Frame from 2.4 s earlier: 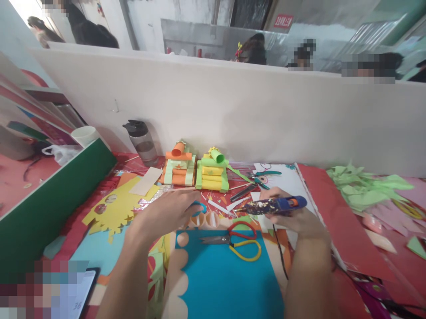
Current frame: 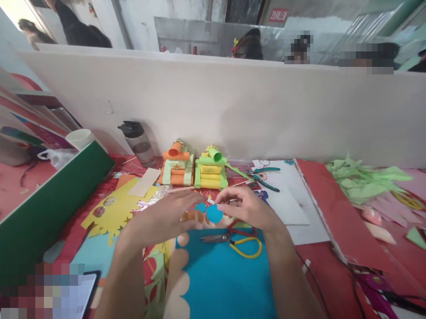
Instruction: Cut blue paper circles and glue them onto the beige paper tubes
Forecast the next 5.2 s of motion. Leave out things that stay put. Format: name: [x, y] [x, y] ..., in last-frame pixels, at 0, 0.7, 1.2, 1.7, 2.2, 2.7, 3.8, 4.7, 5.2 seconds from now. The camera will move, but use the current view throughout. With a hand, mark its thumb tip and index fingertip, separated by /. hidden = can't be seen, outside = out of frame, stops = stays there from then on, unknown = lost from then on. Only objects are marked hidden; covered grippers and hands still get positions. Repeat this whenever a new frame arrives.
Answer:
blue paper circle: [214, 214] [211, 219] [211, 219] [211, 220] [211, 218] [211, 219] [211, 220] [177, 188] [171, 189]
row of beige paper tubes: [202, 219] [197, 220] [196, 220] [196, 219] [196, 219] [196, 219] [196, 220] [173, 203] [169, 205]
left hand: [202, 220]/[207, 206] [199, 224]/[204, 219] [198, 224]/[204, 218] [197, 224]/[201, 219] [196, 224]/[202, 219] [198, 222]/[204, 218] [198, 226]/[204, 213] [167, 203]/[167, 201] [157, 201]/[164, 199]
right hand: [217, 207]/[215, 206] [214, 212]/[210, 212] [213, 216]/[212, 205] [206, 212]/[206, 204] [205, 226]/[204, 205] [213, 208]/[212, 197] [223, 211]/[219, 197] [204, 210]/[200, 203] [209, 207]/[209, 208]

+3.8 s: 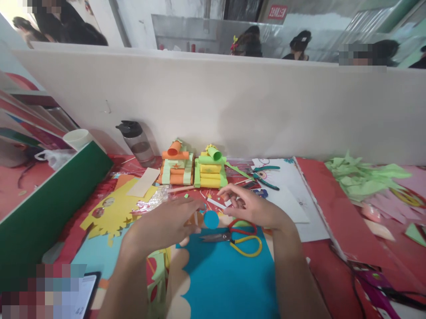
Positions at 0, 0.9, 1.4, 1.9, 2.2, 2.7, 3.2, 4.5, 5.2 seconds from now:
blue paper circle: [211, 220] [177, 188] [170, 189] [213, 206] [224, 203] [230, 206] stops
blue paper circle: hidden [200, 207] [203, 205] [232, 194] [231, 196] [231, 198] [231, 195] [229, 201] [229, 202]
row of beige paper tubes: [196, 220] [172, 204] [168, 205] [203, 216] [212, 212] [206, 209] [206, 209] [218, 218] [217, 217]
left hand: [198, 226]/[204, 213] [167, 204]/[166, 202] [156, 202]/[163, 199] [193, 214]/[202, 212] [205, 208]/[211, 209] [203, 184]/[201, 190] [201, 184]/[199, 191] [220, 200]/[219, 208] [218, 197]/[217, 203]
right hand: [223, 210]/[219, 197] [204, 210]/[200, 203] [209, 207]/[209, 208] [233, 193]/[228, 194] [230, 198]/[227, 198] [227, 202]/[224, 201] [227, 199]/[223, 197] [229, 206]/[224, 203] [229, 206]/[225, 204]

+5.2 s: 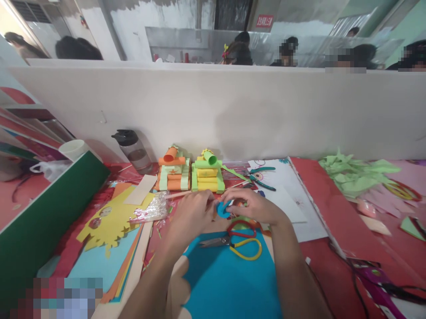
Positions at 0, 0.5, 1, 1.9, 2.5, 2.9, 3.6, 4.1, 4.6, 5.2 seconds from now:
blue hot glue gun: [256, 197] [256, 197] [256, 197] [256, 197] [254, 196] [254, 196] [258, 191] stops
blue paper circle: [226, 205] [226, 204] [226, 200] [214, 210] [197, 192] [201, 202] [205, 208] stops
row of beige paper tubes: [213, 221] [204, 216] stops
left hand: [215, 201]/[214, 207] [190, 188]/[189, 196] [184, 192]/[181, 197] [221, 202]/[219, 192] [195, 189]/[193, 195] [203, 194]/[198, 203] [206, 199]/[204, 207] stops
right hand: [226, 210]/[222, 207] [226, 208]/[222, 206] [225, 202]/[221, 201] [220, 200]/[207, 203] [258, 199]/[266, 202] [259, 208]/[269, 208] [258, 204]/[270, 204] [264, 201]/[271, 200] [263, 201]/[267, 198] [263, 199]/[261, 193]

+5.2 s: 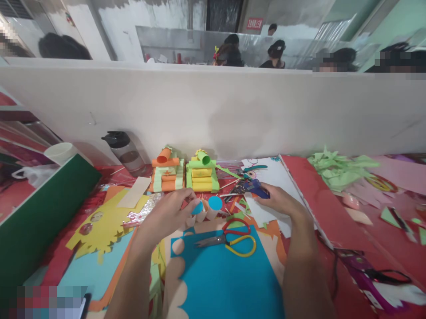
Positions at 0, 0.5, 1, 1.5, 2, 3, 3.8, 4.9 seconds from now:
blue hot glue gun: [252, 187] [254, 185] [258, 187] [264, 186] [264, 173] [235, 184] [225, 195] [227, 191]
blue paper circle: [198, 208] [197, 208] [197, 208] [197, 209] [193, 196] [184, 199] [185, 226] [185, 226]
row of beige paper tubes: [198, 217] [198, 217] [198, 217] [198, 217] [198, 217] [198, 217] [189, 214] [187, 212]
left hand: [198, 199]/[197, 206] [198, 199]/[197, 207] [197, 199]/[195, 207] [197, 199]/[195, 206] [191, 191]/[190, 199] [184, 193]/[182, 200] [186, 212]/[195, 208] [185, 215]/[193, 208]
right hand: [256, 197]/[254, 191] [255, 192]/[256, 192] [260, 193]/[264, 196] [265, 194]/[270, 198] [271, 185]/[269, 189] [233, 187]/[236, 195] [221, 198]/[226, 202] [224, 193]/[225, 198]

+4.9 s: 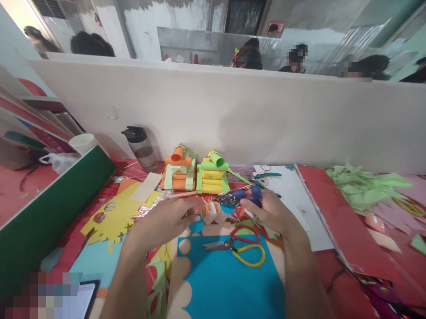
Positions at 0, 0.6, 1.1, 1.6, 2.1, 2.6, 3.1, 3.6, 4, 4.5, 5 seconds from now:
blue hot glue gun: [242, 196] [248, 196] [252, 198] [254, 202] [255, 203] [255, 205] [252, 207] [245, 204] [243, 203] [238, 203] [241, 205]
left hand: [198, 216]/[206, 209] [199, 215]/[204, 213] stops
right hand: [238, 198]/[238, 203] [246, 199]/[245, 204] [249, 200]/[250, 208] [251, 204]/[251, 209] [251, 205]/[252, 210] [251, 207]/[257, 212] [249, 210]/[259, 214] [243, 209]/[244, 208] [240, 206]/[240, 206] [235, 205]/[238, 202] [238, 208]/[241, 208]

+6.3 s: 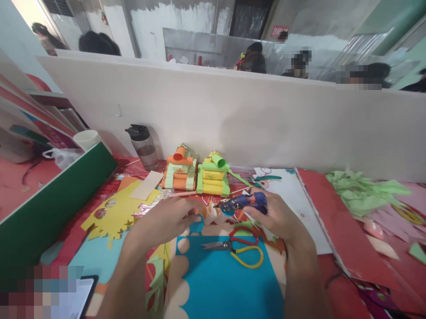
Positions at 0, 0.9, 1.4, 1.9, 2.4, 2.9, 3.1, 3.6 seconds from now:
blue hot glue gun: [246, 203] [249, 204] [254, 191] [251, 196] [246, 200] [248, 201] [250, 204] [250, 206]
right hand: [242, 205]/[251, 208] [246, 208]/[251, 209] [263, 189]/[264, 209] [250, 202]/[245, 192] [242, 204]/[245, 210] [243, 206]/[248, 211] [245, 209]/[248, 212] [247, 210]/[249, 208]

